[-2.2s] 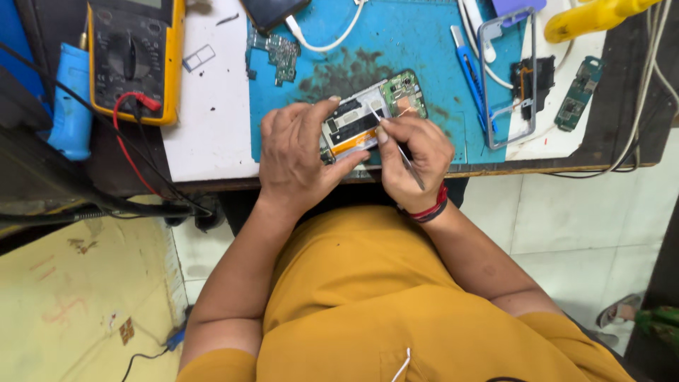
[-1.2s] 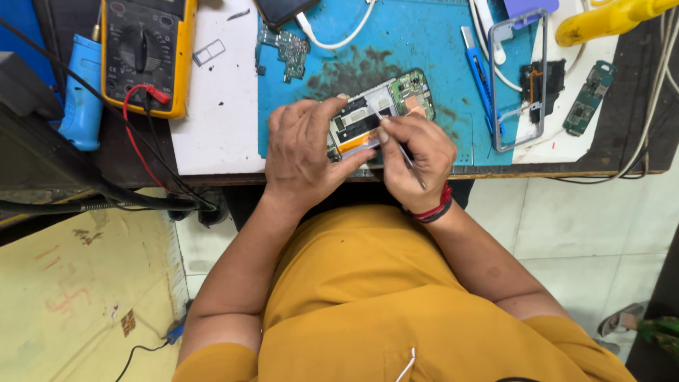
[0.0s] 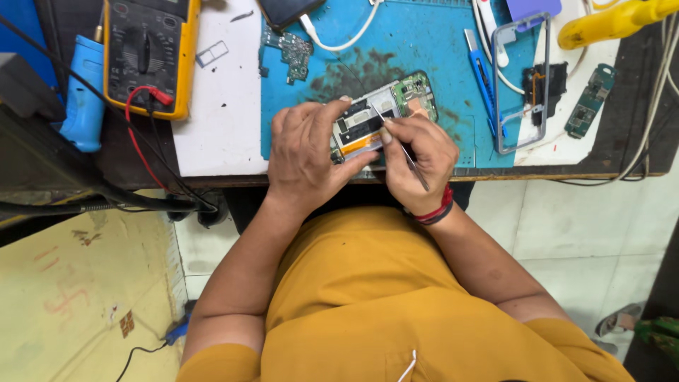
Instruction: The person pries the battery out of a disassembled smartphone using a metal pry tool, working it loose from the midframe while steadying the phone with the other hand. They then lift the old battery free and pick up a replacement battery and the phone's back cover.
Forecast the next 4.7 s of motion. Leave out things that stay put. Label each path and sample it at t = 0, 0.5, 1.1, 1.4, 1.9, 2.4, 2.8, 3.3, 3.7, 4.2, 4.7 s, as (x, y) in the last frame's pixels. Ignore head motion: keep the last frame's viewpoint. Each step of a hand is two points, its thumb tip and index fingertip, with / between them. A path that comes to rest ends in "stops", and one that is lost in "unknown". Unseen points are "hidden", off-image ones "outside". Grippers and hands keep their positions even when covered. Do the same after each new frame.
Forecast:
thin metal pry tool: (402, 149) (396, 150) (390, 150) (389, 149) (389, 149) (391, 152) (391, 151) (447, 139) hidden hidden hidden
left hand: (376, 156)/(347, 102) (373, 154)/(346, 100) (369, 155)/(345, 100) (370, 154)/(346, 100) (368, 155)/(345, 101) (371, 155)/(346, 102) (371, 155)/(346, 100) (358, 145)/(366, 81) (386, 145)/(356, 106) (390, 164)/(381, 128) (392, 162)/(388, 128)
right hand: (386, 129)/(389, 123) (378, 135)/(380, 129) (375, 139)/(374, 128) (376, 138)/(375, 127) (378, 133)/(378, 123) (377, 138)/(378, 131) (378, 137)/(379, 128) (430, 131)/(443, 120) (432, 126)/(431, 102) (416, 131)/(398, 102) (416, 138)/(398, 119)

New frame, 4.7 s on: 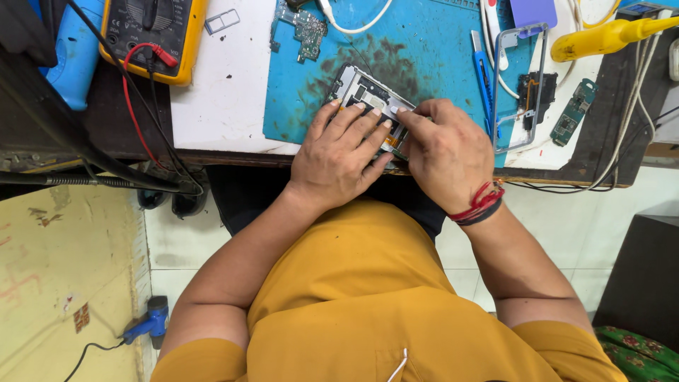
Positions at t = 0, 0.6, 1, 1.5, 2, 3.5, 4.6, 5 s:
right hand: (414, 134)/(398, 113) (413, 130)/(396, 111) (409, 131)/(395, 111) (412, 126)/(396, 107) (407, 115)/(392, 98) (405, 115)/(389, 99) (396, 112)/(383, 93) (401, 110)/(384, 92)

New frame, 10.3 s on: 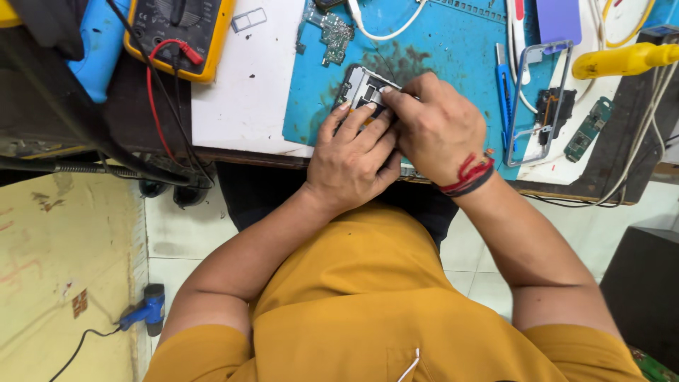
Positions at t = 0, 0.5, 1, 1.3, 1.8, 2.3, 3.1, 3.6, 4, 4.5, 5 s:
thin metal pry tool: hidden hidden hidden (410, 95) (476, 142) (460, 178) (472, 154) (441, 150) (414, 160) (405, 162) (405, 162)
left hand: (397, 153)/(396, 127) (398, 154)/(395, 129) (397, 153)/(393, 128) (396, 150)/(397, 122) (403, 134)/(393, 110) (403, 211)/(400, 192) (389, 148)/(376, 102) (392, 150)/(390, 102) (402, 196)/(342, 79) (395, 198)/(350, 78) (395, 195)/(352, 76)
right hand: (400, 112)/(386, 92) (401, 111)/(386, 92) (402, 115)/(383, 95) (406, 99)/(398, 85) (465, 133)/(467, 127) (475, 183)/(461, 164) (450, 131)/(453, 124) (424, 128)/(427, 111) (398, 142)/(397, 128) (390, 141)/(387, 123) (391, 150)/(383, 123)

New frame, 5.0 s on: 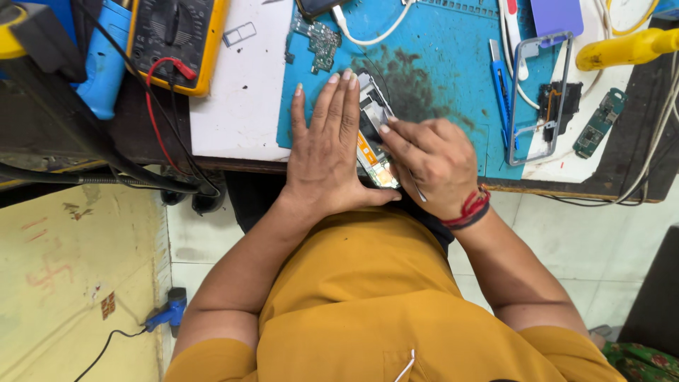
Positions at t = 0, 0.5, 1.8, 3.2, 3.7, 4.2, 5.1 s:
thin metal pry tool: (404, 164) (399, 158) (405, 159) hidden (388, 129) (415, 130) (451, 113)
left hand: (398, 198)/(348, 81) (398, 196)/(349, 80) (399, 193)/(352, 77) (388, 185)/(341, 81) (393, 179)/(347, 68) (395, 175)/(350, 72) (382, 97)/(374, 97)
right hand: (390, 152)/(380, 125) (392, 155)/(377, 124) (397, 144)/(378, 116) (379, 132)/(368, 103) (375, 117)/(368, 95) (394, 113)/(394, 95) (446, 93)/(420, 85)

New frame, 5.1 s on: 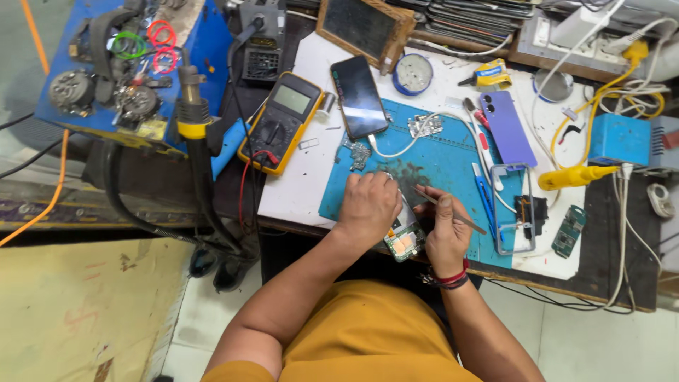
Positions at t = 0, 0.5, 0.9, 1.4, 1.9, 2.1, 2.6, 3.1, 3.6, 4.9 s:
thin metal pry tool: (452, 213) (437, 199) (424, 197) (424, 198) (423, 198) (422, 196) (420, 198) hidden hidden hidden
left hand: (399, 197)/(392, 196) (394, 201)/(395, 197) (400, 200)/(397, 193) (398, 195)/(393, 191) (393, 194)/(390, 188) (390, 175)/(387, 172) (388, 169)/(380, 170) (363, 155)/(367, 141) (363, 153)/(368, 151) (378, 176)/(381, 154)
right hand: (447, 197)/(427, 191) (428, 194)/(432, 190) (410, 200)/(418, 190) (408, 200)/(417, 190) (408, 199)/(417, 190) (408, 199)/(417, 190) (406, 199)/(415, 190) (435, 206)/(437, 191) (419, 229)/(407, 205) (405, 213)/(408, 213)

